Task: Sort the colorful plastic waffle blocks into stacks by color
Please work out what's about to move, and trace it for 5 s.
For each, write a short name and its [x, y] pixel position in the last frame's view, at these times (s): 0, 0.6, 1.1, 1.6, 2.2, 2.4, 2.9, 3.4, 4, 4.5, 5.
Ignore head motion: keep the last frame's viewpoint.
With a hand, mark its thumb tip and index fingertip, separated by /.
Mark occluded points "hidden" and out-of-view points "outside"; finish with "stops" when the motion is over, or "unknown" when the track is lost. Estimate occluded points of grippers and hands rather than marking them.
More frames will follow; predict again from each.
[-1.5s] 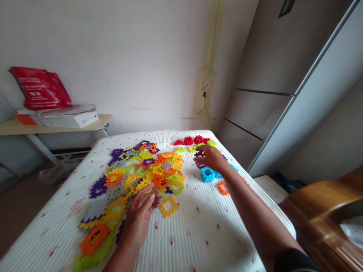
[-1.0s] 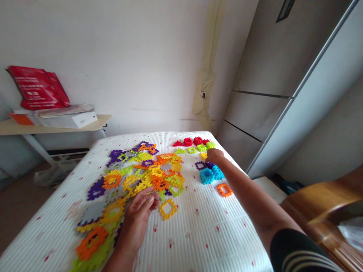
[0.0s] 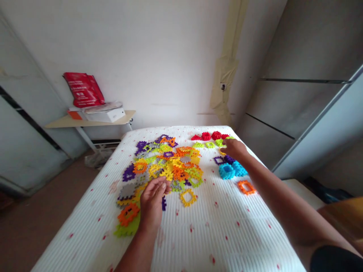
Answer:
purple open square frame block: hidden [157, 205] [155, 206] [187, 184] [206, 187] [205, 187] [216, 150] [217, 161] stops
left hand: [164, 184]/[163, 180] [125, 195]/[125, 190] [131, 196]/[132, 190] [132, 196]/[132, 191] [153, 199]/[157, 194] [153, 199]/[157, 194] [151, 197]/[154, 194] stops
right hand: [222, 150]/[223, 145] [184, 193]/[180, 193] [153, 225]/[156, 209] [192, 191]/[188, 180] [206, 191]/[209, 185] [202, 193]/[207, 186] [216, 154]/[215, 146] [215, 159]/[218, 153] [213, 156]/[213, 152] [212, 160]/[213, 154] [212, 159]/[213, 154]

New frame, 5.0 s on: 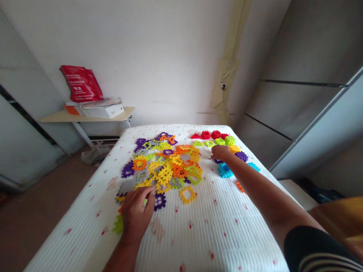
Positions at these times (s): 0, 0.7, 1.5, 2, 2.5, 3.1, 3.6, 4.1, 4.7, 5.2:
purple four-pane window block: [159, 201] [154, 203] [154, 199] [164, 192] [162, 187] [174, 176] [232, 157] stops
left hand: [151, 193]/[154, 191] [143, 192]/[148, 188] [145, 193]/[150, 188] [156, 193]/[160, 185] [157, 191]/[154, 190] [159, 192]/[157, 188] [159, 191]/[157, 187] [159, 191]/[157, 188] [159, 191]/[158, 189] [163, 196]/[165, 197]
right hand: [212, 158]/[213, 153] [159, 213]/[161, 212] [162, 200]/[162, 201] [167, 187]/[165, 190] [160, 198]/[165, 183] [171, 183]/[174, 167] [227, 155]/[230, 149] [225, 157]/[229, 151] [229, 148]/[227, 146] [190, 184]/[187, 183]

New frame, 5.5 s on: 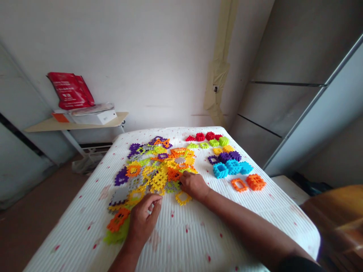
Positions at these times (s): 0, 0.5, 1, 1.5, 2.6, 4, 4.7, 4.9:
purple triangle waffle block: [186, 178] [191, 168] [196, 159] [199, 161] [197, 163] [200, 163] stops
purple open square frame block: [163, 156] [163, 156] [163, 156] [163, 156] [163, 156] [162, 158] [165, 196] [162, 196]
left hand: [160, 201]/[161, 203] [160, 202]/[161, 202] [160, 201]/[162, 203] [160, 201]/[162, 203] [160, 201]/[162, 203] [158, 199]/[161, 198] [158, 199]/[158, 196] [158, 198]/[156, 197]
right hand: [183, 183]/[183, 184] [182, 182]/[182, 184] [203, 158]/[199, 158] [206, 158]/[204, 158] [196, 165]/[198, 164] [165, 160]/[161, 160] [166, 195]/[160, 192] [162, 193]/[159, 190]

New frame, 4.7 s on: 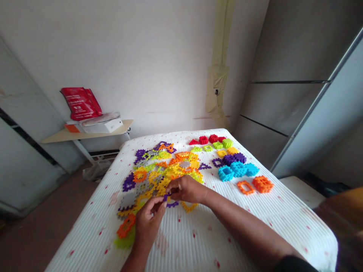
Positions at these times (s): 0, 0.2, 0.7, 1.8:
purple open square frame block: [171, 200] [168, 200] [161, 202] [216, 161]
left hand: [165, 203]/[165, 200] [164, 203]/[163, 201] [159, 199]/[158, 208] [160, 200]/[162, 200]
right hand: [172, 199]/[166, 196] [168, 198]/[165, 195] [161, 206]/[161, 196] [221, 166]/[215, 160]

